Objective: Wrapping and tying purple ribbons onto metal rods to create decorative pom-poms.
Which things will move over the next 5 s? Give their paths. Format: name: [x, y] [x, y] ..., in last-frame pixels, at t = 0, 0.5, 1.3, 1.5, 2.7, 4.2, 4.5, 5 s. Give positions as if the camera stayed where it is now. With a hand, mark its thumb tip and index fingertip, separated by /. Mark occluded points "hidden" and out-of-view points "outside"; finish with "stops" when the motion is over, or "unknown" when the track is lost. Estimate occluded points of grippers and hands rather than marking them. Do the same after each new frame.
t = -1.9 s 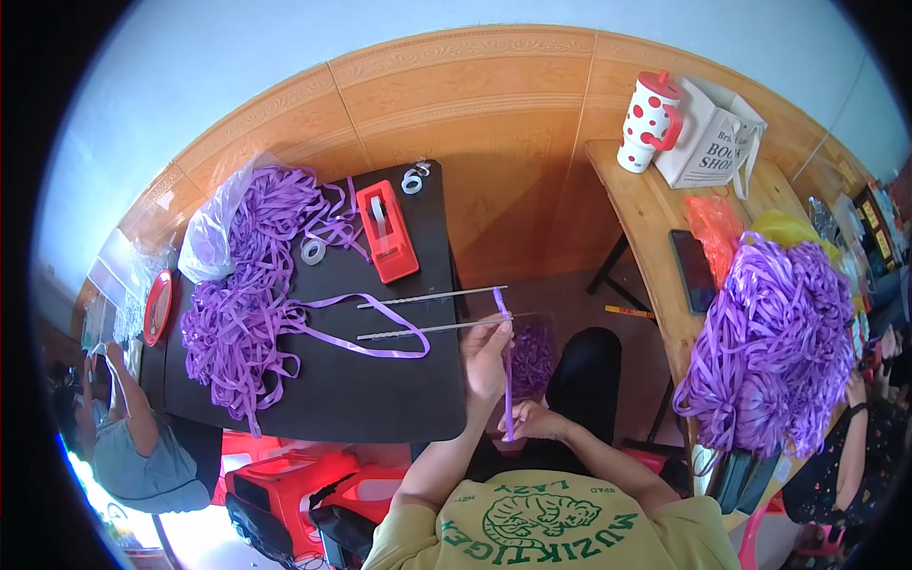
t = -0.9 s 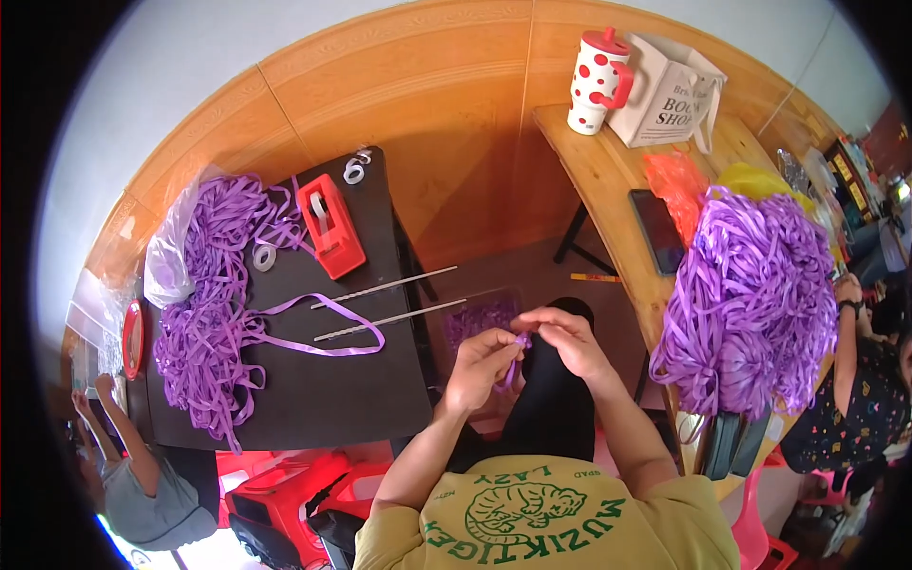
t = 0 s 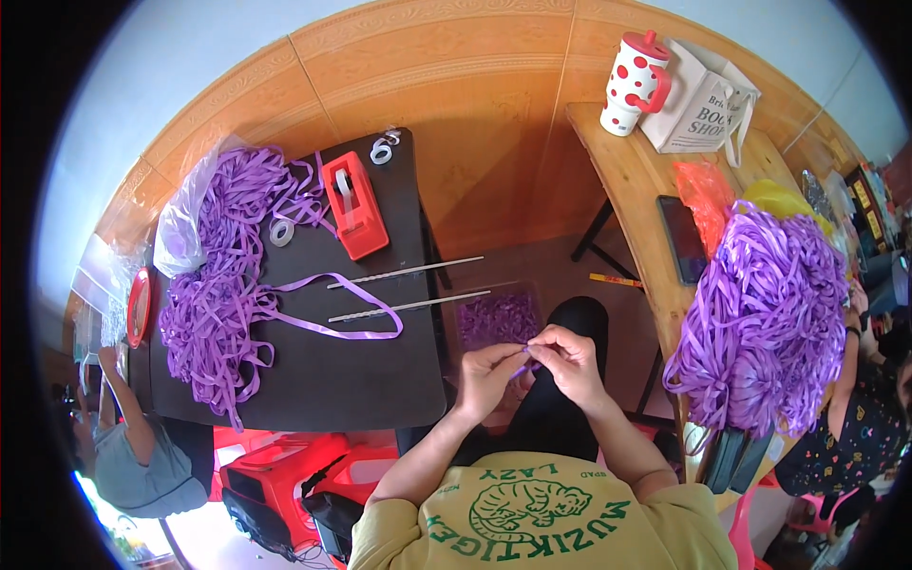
purple ribbon strip: [526, 365] [515, 378] [516, 390] [518, 393] [487, 273] [478, 323] stops
left hand: [524, 355]/[530, 351] [522, 359]/[527, 366] [521, 366]/[526, 374] [523, 366]/[527, 375] [490, 295]/[493, 287] [485, 381]/[490, 382] [481, 386]/[488, 386] [483, 395]/[493, 396]
right hand: [532, 353]/[531, 350] [534, 357]/[535, 356] [539, 373]/[538, 368] [540, 373]/[537, 365] [484, 249]/[473, 231] [499, 371]/[490, 369] [492, 366]/[486, 358] [489, 383]/[491, 383]

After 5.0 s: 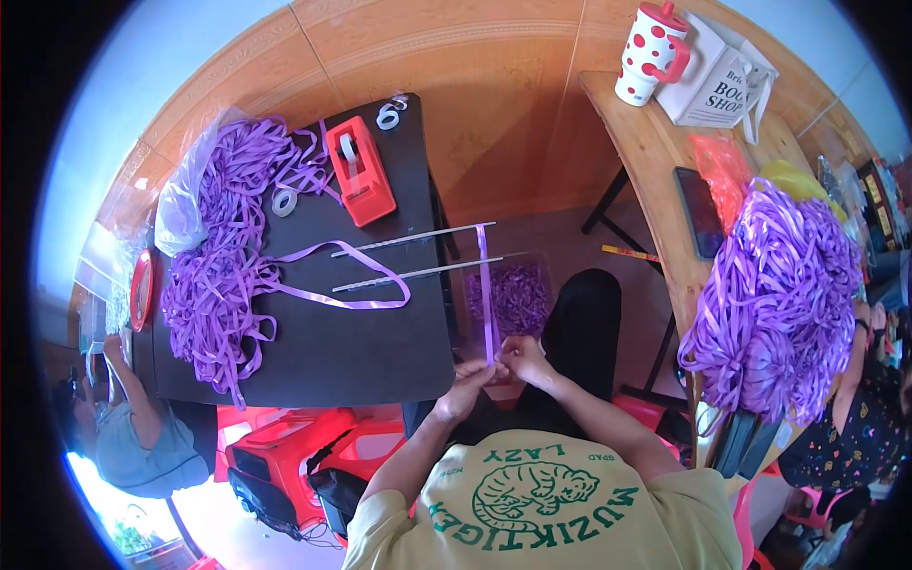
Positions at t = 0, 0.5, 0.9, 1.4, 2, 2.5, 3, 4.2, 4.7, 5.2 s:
purple ribbon strip: [487, 299] [489, 296] [491, 294] [501, 314] [499, 316] [498, 315] [497, 317] [494, 297] [473, 196] [464, 209]
left hand: [492, 368]/[502, 369] [496, 354]/[502, 350] [501, 359]/[496, 357] [503, 290]/[502, 287] [491, 264]/[492, 250] [487, 265]/[483, 244] [488, 268]/[492, 259] [483, 319]/[491, 312] [517, 312]/[522, 302] [482, 246]/[463, 220]
right hand: [498, 356]/[500, 356] [500, 362]/[499, 362] [502, 367]/[500, 366] [506, 398]/[503, 393] [506, 405]/[501, 398] [505, 407]/[498, 398] [501, 404]/[496, 399] [492, 277]/[485, 261] [472, 204]/[470, 205] [474, 217]/[476, 218]

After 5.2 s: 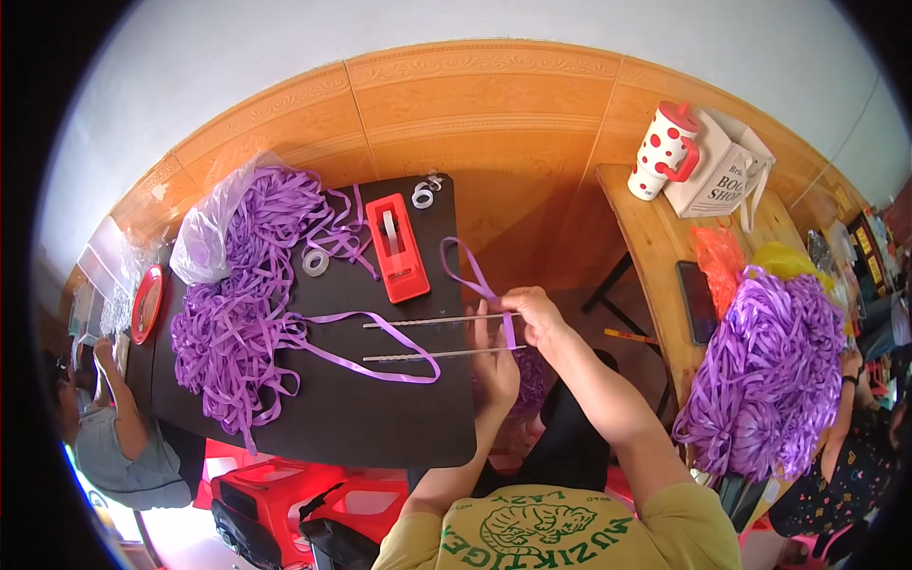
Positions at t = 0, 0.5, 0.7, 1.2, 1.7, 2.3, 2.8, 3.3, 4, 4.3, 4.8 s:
purple ribbon strip: [489, 294] [500, 336] [497, 335] [499, 349] [505, 362] [506, 360] [506, 360] [506, 358] [521, 350] [527, 353] [529, 356]
left hand: [502, 329]/[488, 304] [506, 334]/[512, 328] [506, 336]/[511, 329] [501, 339]/[506, 330] [506, 362]/[510, 356] [512, 386]/[516, 379] [512, 387]/[517, 383] [513, 388]/[516, 382] [513, 406]/[517, 403] [510, 410]/[512, 408] [517, 404]/[523, 403]
right hand: [496, 301]/[498, 302] [511, 374]/[510, 372] [529, 387]/[528, 383] [509, 395]/[509, 386] [516, 423]/[518, 419] [530, 428]/[524, 417] [517, 411]/[521, 409] [521, 410]/[522, 409] [556, 365]/[554, 368] [576, 348]/[570, 353] [614, 397]/[595, 401]

